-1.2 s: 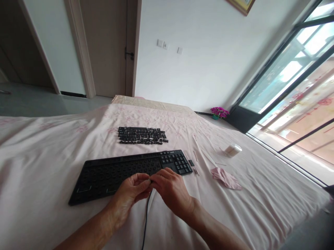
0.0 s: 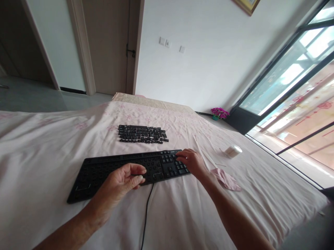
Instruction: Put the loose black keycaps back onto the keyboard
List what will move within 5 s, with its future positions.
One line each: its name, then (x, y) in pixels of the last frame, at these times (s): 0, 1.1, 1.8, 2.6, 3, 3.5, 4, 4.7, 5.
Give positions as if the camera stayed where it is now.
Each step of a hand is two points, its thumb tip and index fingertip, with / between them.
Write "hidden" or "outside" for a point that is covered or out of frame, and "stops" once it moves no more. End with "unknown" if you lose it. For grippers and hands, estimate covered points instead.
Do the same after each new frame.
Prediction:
left hand: (144, 175)/(144, 171) (92, 165)/(91, 160) (84, 161)/(83, 157) (83, 162)/(82, 158) (83, 163)/(83, 158) (84, 164)/(84, 159) (83, 164)/(85, 159) (86, 165)/(86, 161) (86, 165)/(87, 161)
right hand: (178, 158)/(176, 157) (178, 158)/(175, 158) (178, 159)/(174, 160) (184, 168)/(175, 160) (183, 167)/(174, 159) (183, 164)/(175, 160) (184, 166)/(174, 160) (183, 165)/(173, 162) (186, 164)/(175, 158)

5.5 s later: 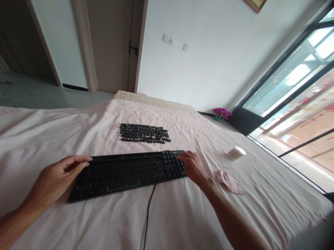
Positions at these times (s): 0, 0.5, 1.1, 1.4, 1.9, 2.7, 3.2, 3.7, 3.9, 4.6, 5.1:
left hand: (87, 164)/(88, 160) (87, 165)/(89, 162) (88, 164)/(88, 161) (88, 166)/(89, 162) (93, 168)/(97, 162) stops
right hand: (186, 162)/(176, 160) (179, 159)/(178, 161) stops

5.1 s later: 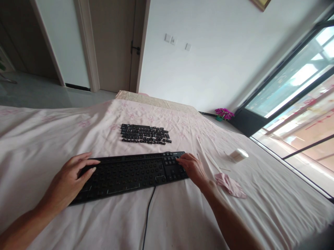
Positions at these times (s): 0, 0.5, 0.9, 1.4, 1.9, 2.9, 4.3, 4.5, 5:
right hand: (181, 161)/(176, 160) (183, 165)/(176, 161) (184, 170)/(177, 162) (181, 168)/(177, 161) (179, 162)/(176, 162) (182, 165)/(176, 163) (183, 168)/(175, 163) stops

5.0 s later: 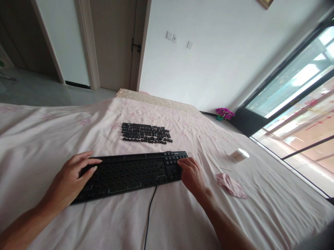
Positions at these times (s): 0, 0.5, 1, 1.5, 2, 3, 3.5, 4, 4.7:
right hand: (185, 168)/(176, 164) (188, 166)/(177, 160) (188, 168)/(176, 162) (185, 163)/(178, 159) (184, 159)/(181, 161) (184, 160)/(180, 160) (181, 160)/(178, 160) (180, 161)/(179, 163) (181, 163)/(179, 164)

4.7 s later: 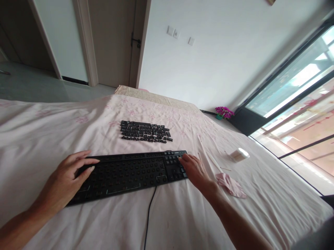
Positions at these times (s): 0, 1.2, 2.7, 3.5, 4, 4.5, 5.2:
black keycap: (180, 159) (182, 160) (189, 163) stops
small metal prying tool: hidden hidden (202, 164) (179, 148) (177, 151) (178, 151) (189, 146)
left hand: (92, 167)/(96, 161) (92, 167)/(96, 162) (87, 151)/(92, 141) (170, 153)/(172, 151) (172, 157)/(171, 156) (175, 158)/(173, 157) (171, 149)/(173, 148)
right hand: (182, 163)/(180, 164) (185, 161)/(181, 160) (202, 169)/(199, 165) (179, 146)/(176, 150) (177, 148)/(174, 152) (178, 151)/(174, 155) (190, 149)/(185, 146)

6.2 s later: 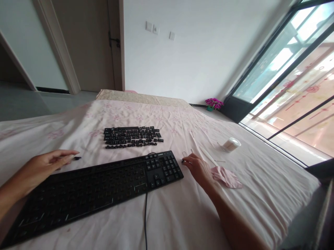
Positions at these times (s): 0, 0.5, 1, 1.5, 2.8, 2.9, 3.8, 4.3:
black keycap: (183, 162) (181, 165) (166, 163) (143, 175) (139, 180) (153, 165) (164, 162) (164, 162)
left hand: (75, 153)/(77, 153) (72, 158)/(73, 154) (116, 162)/(115, 155) (142, 179)/(145, 170) (139, 181)/(138, 180) (130, 175)/(131, 171) (52, 156)/(48, 152) (52, 158)/(51, 154)
right hand: (185, 161)/(183, 161) (183, 164)/(179, 161) (168, 164)/(165, 160) (147, 179)/(142, 173) (140, 184)/(134, 181) (155, 169)/(151, 165) (164, 164)/(161, 161) (164, 164)/(161, 162)

